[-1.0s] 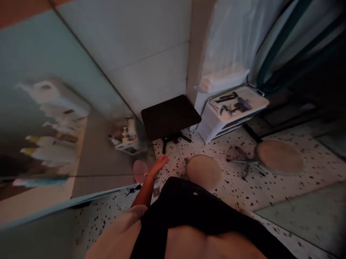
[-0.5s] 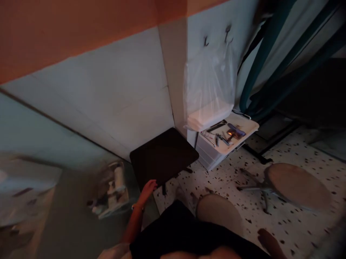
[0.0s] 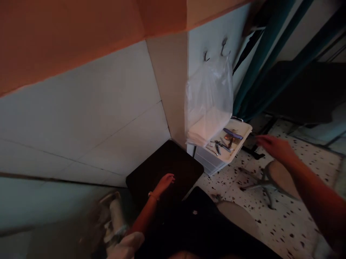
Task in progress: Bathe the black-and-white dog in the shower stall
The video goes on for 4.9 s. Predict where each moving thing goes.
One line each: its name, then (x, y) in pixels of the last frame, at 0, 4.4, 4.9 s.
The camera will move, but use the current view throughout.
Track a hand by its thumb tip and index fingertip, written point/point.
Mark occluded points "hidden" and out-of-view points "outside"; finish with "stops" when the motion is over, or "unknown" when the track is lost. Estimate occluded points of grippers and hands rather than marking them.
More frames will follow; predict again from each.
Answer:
translucent plastic bag: (209, 102) (221, 102) (214, 98)
left hand: (173, 175)/(174, 175) (209, 128)/(189, 127) (193, 129)/(195, 130)

